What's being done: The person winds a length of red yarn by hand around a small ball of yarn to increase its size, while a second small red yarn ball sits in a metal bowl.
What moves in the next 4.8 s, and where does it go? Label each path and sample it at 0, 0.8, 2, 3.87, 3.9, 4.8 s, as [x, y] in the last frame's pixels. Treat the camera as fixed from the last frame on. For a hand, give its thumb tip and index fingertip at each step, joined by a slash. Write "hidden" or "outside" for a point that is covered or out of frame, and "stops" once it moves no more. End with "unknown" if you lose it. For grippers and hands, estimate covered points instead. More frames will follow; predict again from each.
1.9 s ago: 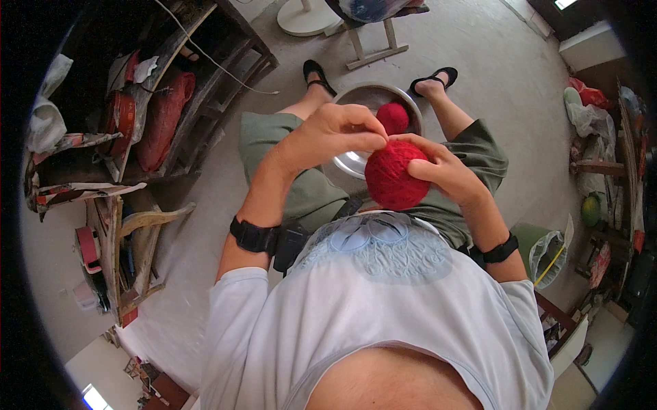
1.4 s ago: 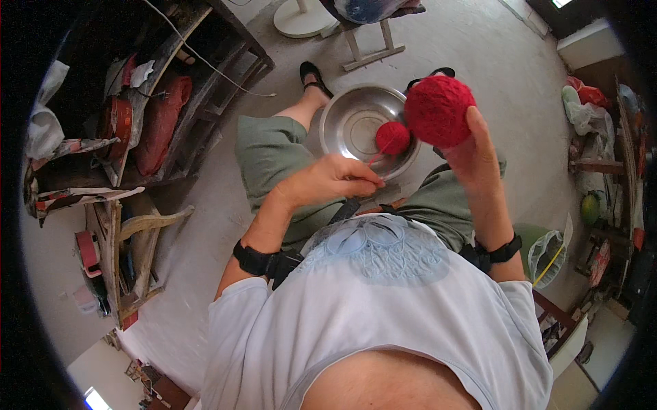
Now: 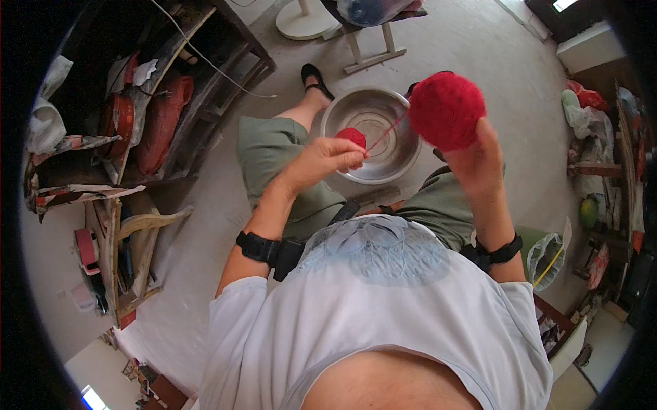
large red yarn ball: [447, 111] [409, 165] [438, 155] [393, 158] [393, 156] [424, 120]
small red yarn ball: [350, 142] [355, 146] [388, 148] hidden hidden [350, 128]
left hand: [363, 158]/[369, 159] [368, 132]/[375, 135] [363, 142]/[367, 143] [386, 140]/[390, 138] [386, 137]/[390, 135] [372, 198]/[377, 192]
right hand: [487, 114]/[453, 87] [437, 155]/[397, 131] [476, 142]/[427, 115] [405, 165]/[393, 126] [405, 163]/[393, 126] [423, 130]/[438, 96]

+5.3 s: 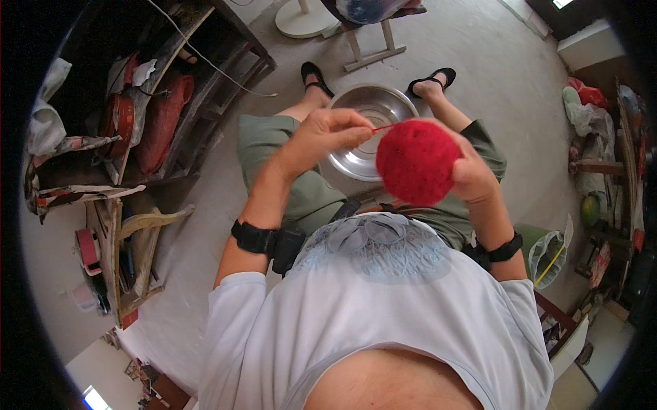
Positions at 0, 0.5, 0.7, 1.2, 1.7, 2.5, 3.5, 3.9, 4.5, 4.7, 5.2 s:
large red yarn ball: [418, 162] [413, 128] [392, 171] [437, 103] [391, 177] [393, 166] [396, 177] [425, 110] [411, 163] [439, 116] [401, 135]
small red yarn ball: [348, 126] [349, 126] [349, 126] [349, 126] hidden hidden hidden [349, 128] [355, 149] [366, 155] [374, 149]
left hand: [367, 135]/[374, 136] [374, 196]/[381, 189] [379, 144]/[381, 143] [369, 185]/[374, 185] [377, 142]/[381, 141] [381, 150]/[383, 149] [376, 141]/[380, 142] [370, 188]/[375, 186] [365, 140]/[372, 139] [363, 157]/[371, 156] [376, 181]/[384, 174]
right hand: [451, 165]/[407, 121] [410, 140]/[417, 105] [406, 165]/[386, 139] [460, 112]/[445, 84] [409, 178]/[385, 140] [401, 166]/[390, 132] [415, 175]/[388, 142] [434, 119]/[435, 91] [444, 177]/[406, 126] [472, 136]/[439, 91] [407, 150]/[412, 106]

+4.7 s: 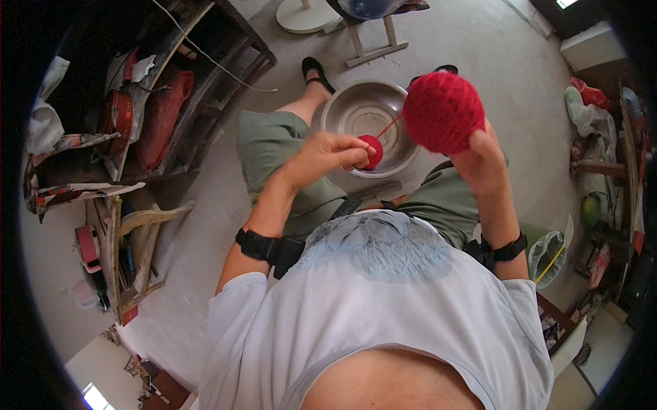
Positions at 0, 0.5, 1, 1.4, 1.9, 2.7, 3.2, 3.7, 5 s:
large red yarn ball: [443, 113] [404, 132] [389, 154] [435, 125] [401, 146] [414, 117] [417, 170] [407, 130] [400, 144]
small red yarn ball: [368, 152] [375, 146] [383, 140] [390, 136] [390, 137] [392, 140] [393, 134] hidden hidden
left hand: [364, 154]/[372, 153] [378, 179]/[386, 172] [387, 136]/[388, 130] [365, 147]/[371, 145] [377, 165]/[379, 160] [375, 193]/[382, 187] [369, 135]/[374, 133] [372, 190]/[377, 184] [375, 170]/[378, 163]
right hand: [477, 134]/[443, 87] [410, 148]/[414, 102] [394, 171]/[393, 126] [474, 143]/[435, 92] [403, 163]/[404, 113] [413, 130]/[425, 93] [447, 178]/[406, 124] [410, 140]/[416, 102] [403, 154]/[408, 109]

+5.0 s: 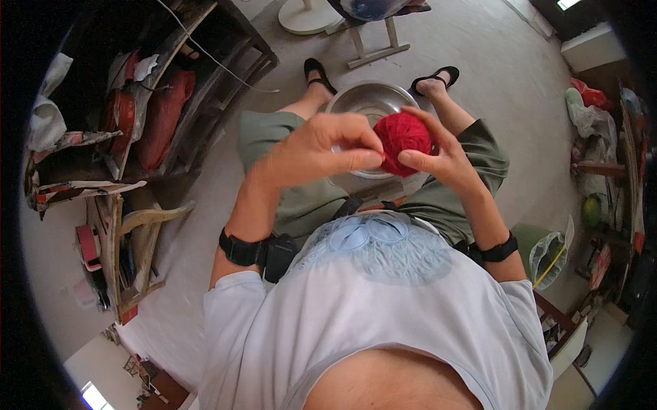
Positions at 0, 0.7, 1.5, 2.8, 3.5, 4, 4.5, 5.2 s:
large red yarn ball: [401, 143] [425, 108] [459, 117] [420, 111] [442, 102] [392, 161] [432, 101] [428, 145]
small red yarn ball: hidden [395, 133] [394, 119] [380, 116] stops
left hand: [376, 169]/[380, 162] [370, 193]/[378, 185] [360, 154]/[366, 156] [375, 193]/[382, 189] [367, 165]/[372, 165] [376, 136]/[380, 134] [371, 182]/[377, 180] [360, 137]/[365, 136]
right hand: [404, 153]/[409, 109] [434, 115]/[437, 87] [497, 122]/[456, 85] [427, 115]/[433, 91] [475, 115]/[444, 82] [399, 164]/[391, 125] [444, 111]/[439, 81] [465, 148]/[424, 107]

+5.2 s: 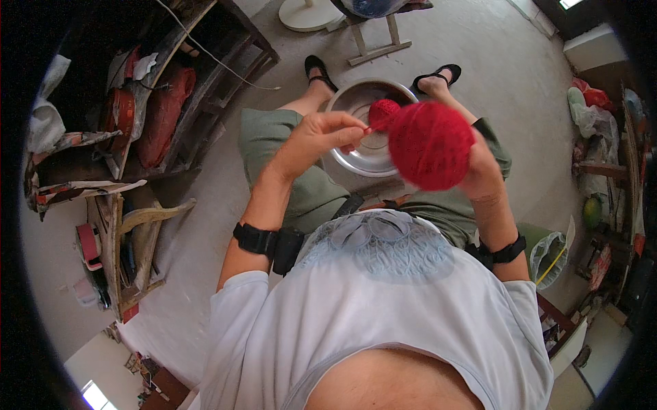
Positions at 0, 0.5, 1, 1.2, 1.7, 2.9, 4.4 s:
large red yarn ball: [431, 146] [404, 139] [395, 151] [392, 143] [401, 161] [412, 179] [407, 137]
left hand: [362, 136]/[367, 135] [380, 191]/[385, 182] [374, 125]/[378, 126] [369, 119]/[372, 120] [376, 130]/[379, 130] [375, 140]/[378, 138] [380, 175]/[383, 170]
right hand: [468, 150]/[427, 107] [403, 145]/[409, 111] [420, 150]/[403, 124] [419, 141]/[400, 126] [426, 174]/[402, 132] [443, 185]/[406, 138] [410, 146]/[410, 109]

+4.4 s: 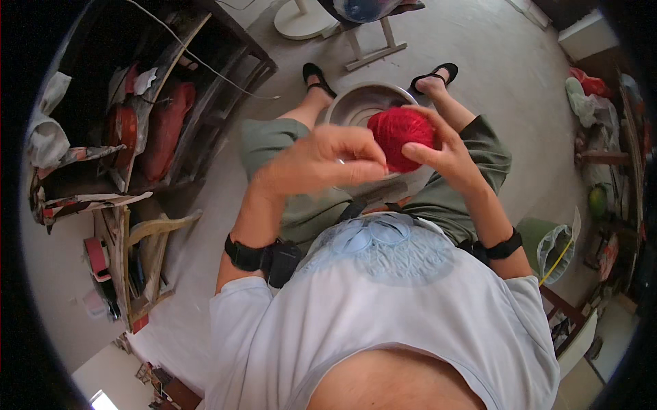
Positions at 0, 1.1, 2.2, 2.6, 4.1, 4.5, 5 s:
large red yarn ball: [403, 139] [395, 175] [426, 135] [403, 142] [448, 104] [400, 148] [429, 117]
left hand: [377, 179]/[381, 174] [375, 138]/[378, 134] [364, 148]/[370, 148] [380, 181]/[384, 176] [358, 162]/[363, 163] [375, 176]/[378, 171] [361, 168]/[366, 168]
right hand: [406, 149]/[406, 112] [415, 179]/[388, 137] [467, 145]/[429, 98] [407, 147]/[405, 114] [484, 117]/[451, 83] [401, 155]/[399, 118] [454, 134]/[428, 98]

